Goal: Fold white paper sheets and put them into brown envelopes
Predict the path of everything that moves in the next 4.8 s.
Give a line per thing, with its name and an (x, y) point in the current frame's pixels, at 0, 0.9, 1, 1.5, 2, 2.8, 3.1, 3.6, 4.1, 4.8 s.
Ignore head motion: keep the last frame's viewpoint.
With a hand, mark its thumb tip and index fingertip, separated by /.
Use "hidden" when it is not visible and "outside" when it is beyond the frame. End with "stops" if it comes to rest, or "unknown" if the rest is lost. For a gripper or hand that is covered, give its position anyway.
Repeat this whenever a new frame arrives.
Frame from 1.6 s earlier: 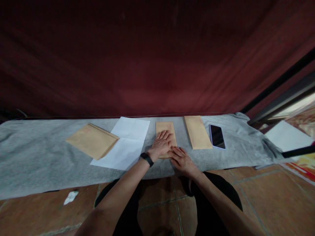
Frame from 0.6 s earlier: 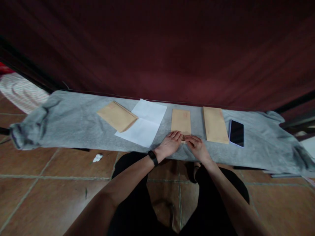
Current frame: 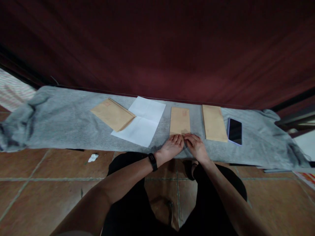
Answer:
left hand: (180, 146)/(185, 140) (179, 157)/(183, 140) (179, 157)/(182, 140) (179, 157)/(183, 141) (179, 157)/(182, 140) (186, 133)/(187, 126) (191, 123)/(189, 114) (190, 123)/(189, 115) (182, 147)/(187, 137) (181, 155)/(182, 142)
right hand: (187, 141)/(182, 139) (182, 152)/(182, 140) (182, 151)/(182, 140) (182, 151)/(182, 140) (182, 151)/(182, 140) (184, 151)/(185, 140) stops

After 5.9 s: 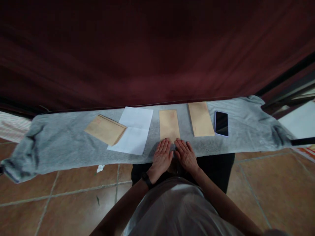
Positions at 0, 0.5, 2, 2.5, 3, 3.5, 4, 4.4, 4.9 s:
left hand: (172, 153)/(172, 141) (168, 152)/(166, 141) (167, 144)/(166, 136) (176, 139)/(176, 130) unknown

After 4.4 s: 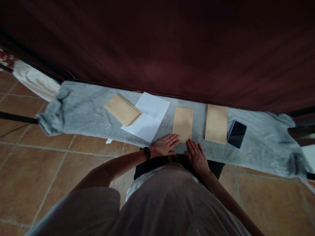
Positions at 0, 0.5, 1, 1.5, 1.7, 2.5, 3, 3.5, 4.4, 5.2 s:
left hand: (176, 155)/(181, 142) (176, 154)/(180, 140) (176, 154)/(180, 141) (176, 154)/(181, 142) (176, 153)/(181, 142) (176, 153)/(181, 141) (175, 152)/(181, 141) (176, 152)/(181, 141) (192, 123)/(193, 115) (186, 142)/(189, 132)
right hand: (187, 153)/(187, 143) (180, 150)/(180, 139) (184, 150)/(184, 139) (188, 152)/(187, 141) (185, 150)/(185, 139) (185, 124)/(189, 116) (186, 119)/(190, 112) (182, 145)/(185, 135) (181, 149)/(183, 139) (181, 149)/(182, 141)

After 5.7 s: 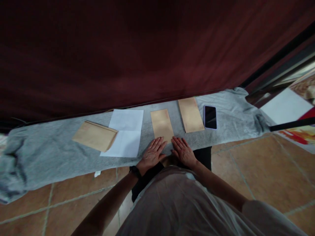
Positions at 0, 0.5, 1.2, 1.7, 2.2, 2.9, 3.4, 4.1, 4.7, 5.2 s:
brown envelope: (162, 126) (163, 126) (162, 126) (163, 126) (162, 126) (162, 127) (162, 126) (154, 123) (158, 125) (158, 126)
left hand: (165, 155)/(167, 143) (166, 157)/(166, 143) (170, 144)/(167, 134) (172, 121)/(168, 113) (172, 134)/(171, 125) (169, 155)/(169, 143) (158, 149)/(162, 143) (161, 135)/(163, 134) (170, 152)/(166, 142) (166, 154)/(159, 142)
right hand: (173, 151)/(171, 140) (168, 154)/(166, 144) (174, 152)/(172, 142) (174, 152)/(172, 141) (174, 152)/(172, 142) (171, 153)/(168, 143) (176, 146)/(174, 138) (170, 142)/(166, 132) (168, 152)/(164, 142) (173, 147)/(170, 138)

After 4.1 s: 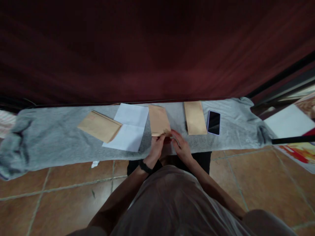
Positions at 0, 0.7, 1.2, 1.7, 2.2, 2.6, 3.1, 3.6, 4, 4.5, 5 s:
brown envelope: (159, 121) (162, 124) (162, 125) (162, 125) (161, 125) (167, 120) (172, 126) (168, 125) stops
left hand: (165, 134)/(166, 133) (171, 151)/(168, 141) (167, 153)/(161, 140) (164, 152)/(161, 141) unknown
right hand: (173, 141)/(170, 131) (169, 151)/(166, 141) (175, 147)/(173, 138) (167, 148)/(165, 140) (170, 147)/(169, 137) (172, 140)/(171, 133) (173, 142)/(170, 144) (173, 150)/(171, 140) (173, 153)/(172, 141) (172, 151)/(170, 142) (172, 151)/(171, 140)

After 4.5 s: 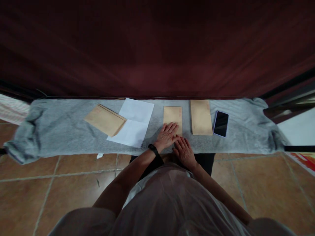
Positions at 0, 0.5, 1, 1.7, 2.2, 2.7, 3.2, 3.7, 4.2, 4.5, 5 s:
brown envelope: (173, 123) (173, 123) (173, 123) (173, 123) (174, 123) (174, 124) (173, 123) (197, 112) (200, 116) (202, 117) (202, 117)
left hand: (179, 137)/(179, 127) (179, 131)/(180, 121) (179, 122)/(180, 114) (178, 127)/(179, 119) (171, 147)/(173, 137) (171, 150)/(171, 138) (171, 149)/(170, 138) (170, 148)/(170, 138) (170, 148)/(170, 138) (169, 148)/(169, 137) (145, 135)/(140, 130)
right hand: (174, 150)/(173, 140) (174, 149)/(174, 139) (174, 149)/(174, 138) (174, 149)/(174, 138) (176, 147)/(177, 137) (181, 140)/(180, 134) (180, 138)/(179, 136) (205, 129)/(205, 125) unknown

